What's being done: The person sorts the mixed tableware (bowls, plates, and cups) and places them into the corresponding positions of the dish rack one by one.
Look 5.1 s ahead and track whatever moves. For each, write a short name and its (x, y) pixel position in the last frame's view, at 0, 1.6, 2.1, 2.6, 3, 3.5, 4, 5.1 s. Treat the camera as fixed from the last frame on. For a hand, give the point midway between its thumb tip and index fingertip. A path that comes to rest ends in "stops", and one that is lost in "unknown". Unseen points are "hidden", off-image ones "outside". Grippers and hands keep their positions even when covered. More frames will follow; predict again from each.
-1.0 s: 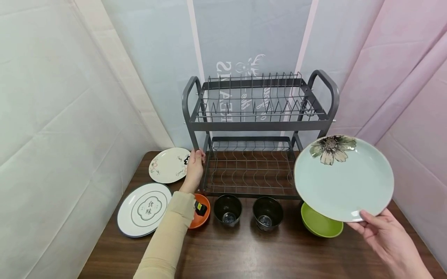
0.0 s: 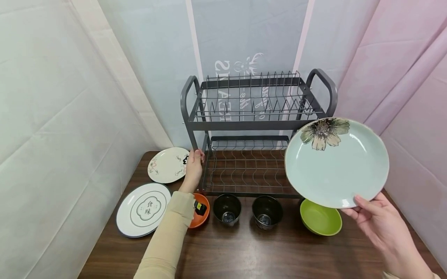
pale blue plate with flower: hidden (350, 117) (351, 96) (351, 76) (349, 66) (346, 63) (342, 60) (336, 60)

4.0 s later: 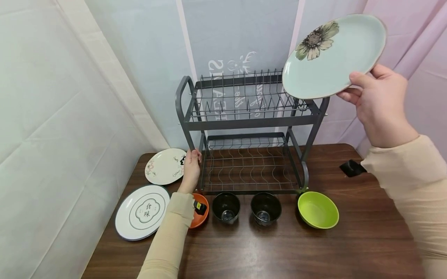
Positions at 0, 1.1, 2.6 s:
pale blue plate with flower: (334, 57) (328, 56) (313, 52)
right hand: (356, 65) (357, 51) (339, 33)

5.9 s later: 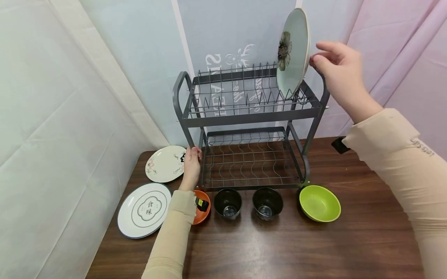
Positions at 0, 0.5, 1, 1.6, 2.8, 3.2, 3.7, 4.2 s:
left hand: (199, 149) (199, 149) (200, 148) (200, 148) (197, 151) (189, 156) (140, 177) (109, 208)
right hand: (320, 47) (348, 81) (319, 125) (312, 137) stops

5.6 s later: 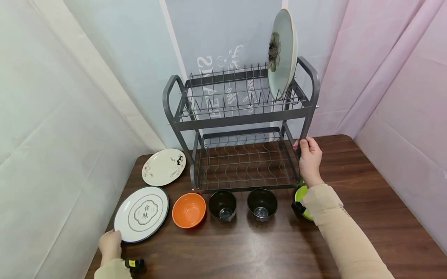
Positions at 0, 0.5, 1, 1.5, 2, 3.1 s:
white blue-rimmed plate with Chinese characters: (142, 214) (142, 215) (143, 206) (145, 196) (157, 192) (186, 188)
right hand: (305, 138) (305, 139) (305, 139) (306, 139) (305, 139) (267, 171)

